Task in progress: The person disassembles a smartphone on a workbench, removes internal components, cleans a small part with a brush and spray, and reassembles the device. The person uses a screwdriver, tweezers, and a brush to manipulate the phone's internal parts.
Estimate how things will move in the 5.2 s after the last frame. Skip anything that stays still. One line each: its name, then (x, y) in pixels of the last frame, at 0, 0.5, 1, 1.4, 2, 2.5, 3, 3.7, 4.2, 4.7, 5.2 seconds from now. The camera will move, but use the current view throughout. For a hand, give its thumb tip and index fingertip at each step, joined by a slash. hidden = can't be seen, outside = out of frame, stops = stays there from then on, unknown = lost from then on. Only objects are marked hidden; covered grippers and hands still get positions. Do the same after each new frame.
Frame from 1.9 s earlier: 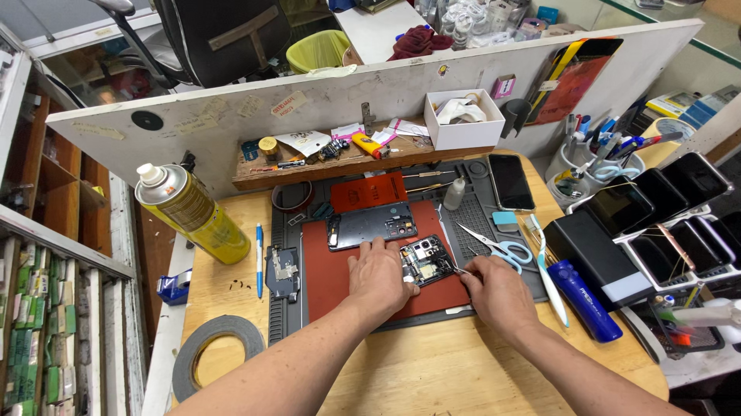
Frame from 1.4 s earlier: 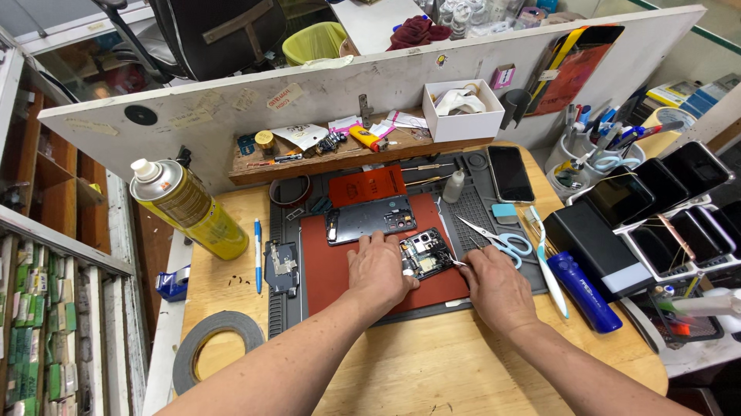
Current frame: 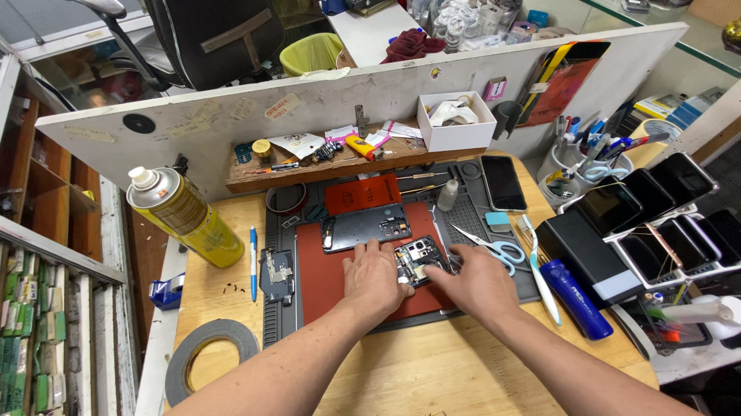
metal tweezers: (454, 263) (447, 256) (449, 255) (474, 244) (508, 238) (403, 250) (384, 256) (380, 272) (387, 271) (394, 271) (362, 294)
small black motherboard cover: (433, 257) (438, 255) (442, 255) (454, 255) (486, 259) (365, 274) (349, 280) (345, 285) (345, 276) (351, 275) (341, 280)
left hand: (413, 295)/(390, 258) (415, 295)/(391, 260) (416, 296)/(392, 259) (415, 295)/(393, 259) (413, 296)/(389, 260) (338, 261)/(345, 251) (320, 260)/(323, 251) (332, 269)/(339, 266) (327, 259)/(334, 260) (331, 259)/(338, 259) (325, 264)/(338, 255)
right hand: (426, 273)/(454, 250) (426, 271)/(444, 267) (447, 258)/(455, 258) (465, 248)/(474, 248) (479, 246)/(485, 247) (377, 265)/(385, 266) (360, 272)/(367, 274) (354, 281)/(357, 279) (369, 269)/(364, 276) (380, 269)/(374, 279) (354, 306)/(355, 290)

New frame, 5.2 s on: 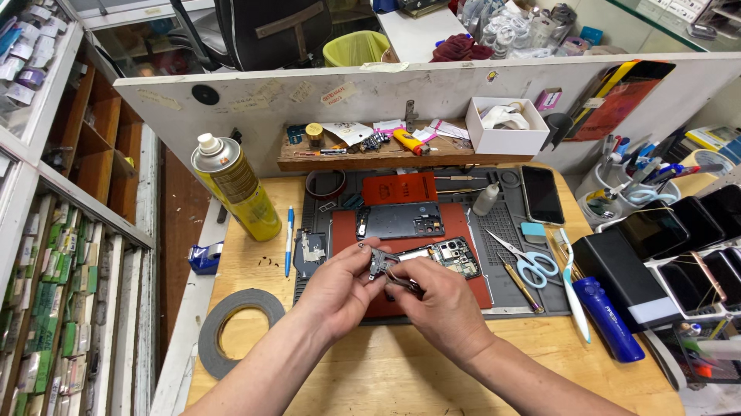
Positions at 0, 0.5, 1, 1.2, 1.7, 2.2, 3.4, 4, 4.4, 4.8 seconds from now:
metal tweezers: (401, 280) (393, 291) (418, 311) (456, 296) (492, 267) (477, 259) (474, 252) (473, 249) (476, 249) (479, 266)
small black motherboard cover: (381, 263) (315, 268) (310, 252) stops
left hand: (363, 248)/(375, 241) (311, 263)/(309, 254) (307, 258)/(302, 245) (315, 250)/(307, 235) (413, 294)/(394, 254) (411, 297)/(393, 262) stops
right hand: (391, 290)/(394, 275) (381, 301)/(384, 298) (403, 323)/(407, 320) (443, 300)/(445, 289) (486, 270)/(489, 264) (482, 261)/(482, 258) (476, 258)/(474, 256) (476, 254)/(474, 254) (480, 252)/(478, 251) (476, 270)/(478, 264)

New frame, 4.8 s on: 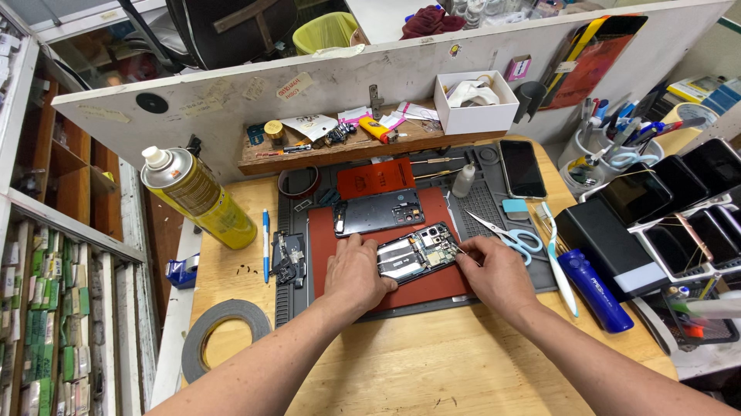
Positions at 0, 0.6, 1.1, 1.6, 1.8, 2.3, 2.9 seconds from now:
left hand: (396, 290)/(375, 256) (395, 292)/(375, 251) (395, 292)/(375, 252) (396, 293)/(376, 251) (396, 292)/(376, 249) (398, 290)/(375, 259) (409, 282)/(430, 262)

